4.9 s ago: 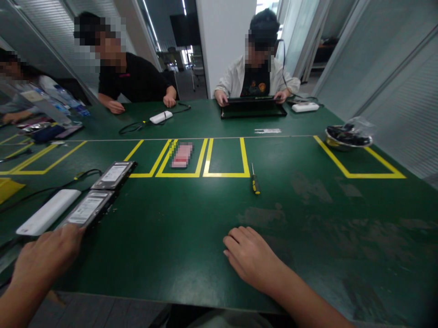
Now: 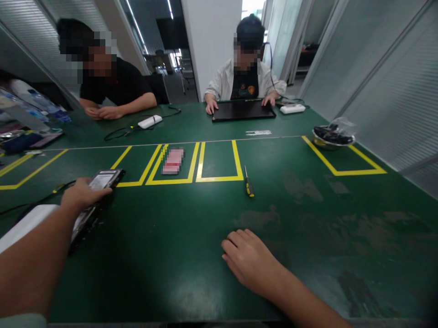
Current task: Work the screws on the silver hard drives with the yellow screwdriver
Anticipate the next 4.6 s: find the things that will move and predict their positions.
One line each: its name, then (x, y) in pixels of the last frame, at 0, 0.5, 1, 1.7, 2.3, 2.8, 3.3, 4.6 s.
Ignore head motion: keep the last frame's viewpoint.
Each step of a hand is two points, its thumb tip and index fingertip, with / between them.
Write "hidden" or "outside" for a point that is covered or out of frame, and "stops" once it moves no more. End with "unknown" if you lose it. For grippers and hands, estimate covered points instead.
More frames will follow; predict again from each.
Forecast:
silver hard drive: (104, 181) (139, 199) (178, 219) (204, 226) (205, 228) (204, 228) (204, 229) (212, 229)
right hand: (226, 255)/(227, 255) (225, 259)/(226, 258) (225, 259)/(225, 259) (217, 268)/(210, 242) (213, 267)/(207, 242) (201, 273)/(198, 237) (202, 268)/(197, 236) (210, 265)/(205, 235)

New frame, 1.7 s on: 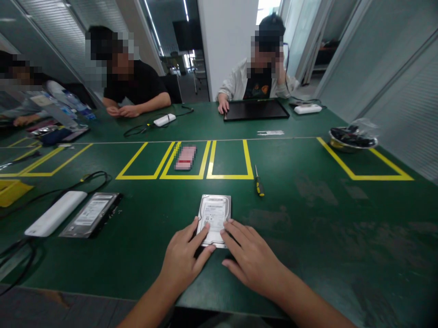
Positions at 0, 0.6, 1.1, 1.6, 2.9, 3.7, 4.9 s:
silver hard drive: (214, 220) (214, 222) (214, 222) (214, 223) (222, 224) stops
left hand: (208, 248)/(209, 226) (208, 250)/(205, 220) (203, 246)/(203, 222) (199, 240)/(202, 225) (203, 243)/(207, 227) (136, 212)/(122, 207) (125, 213)/(122, 212)
right hand: (226, 261)/(220, 235) (222, 259)/(217, 235) (210, 263)/(209, 230) (211, 259)/(207, 229) (219, 257)/(215, 228) stops

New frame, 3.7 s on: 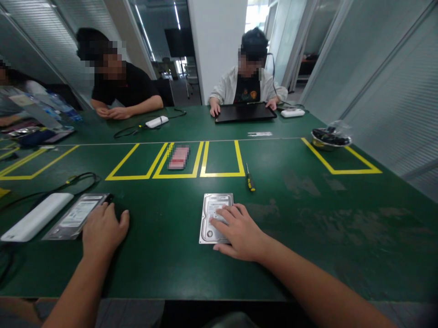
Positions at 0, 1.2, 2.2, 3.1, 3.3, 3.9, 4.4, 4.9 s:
left hand: (128, 211)/(114, 207) (116, 213)/(112, 212) (194, 185)/(196, 192) (207, 191)/(206, 192) (208, 192)/(207, 193) stops
right hand: (215, 249)/(210, 221) (216, 250)/(211, 221) (222, 248)/(214, 220) stops

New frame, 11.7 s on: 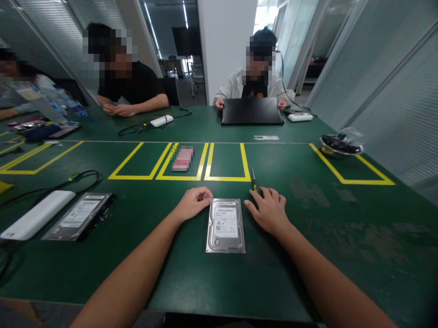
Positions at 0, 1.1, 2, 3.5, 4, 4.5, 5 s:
yellow and black screwdriver: (256, 186) (257, 175) (242, 167) (218, 179) stops
right hand: (248, 201)/(251, 191) (260, 177)/(257, 167) (241, 167)/(238, 154) (214, 178)/(214, 173) (213, 181)/(211, 173) (211, 181)/(213, 175) (210, 179)/(209, 174)

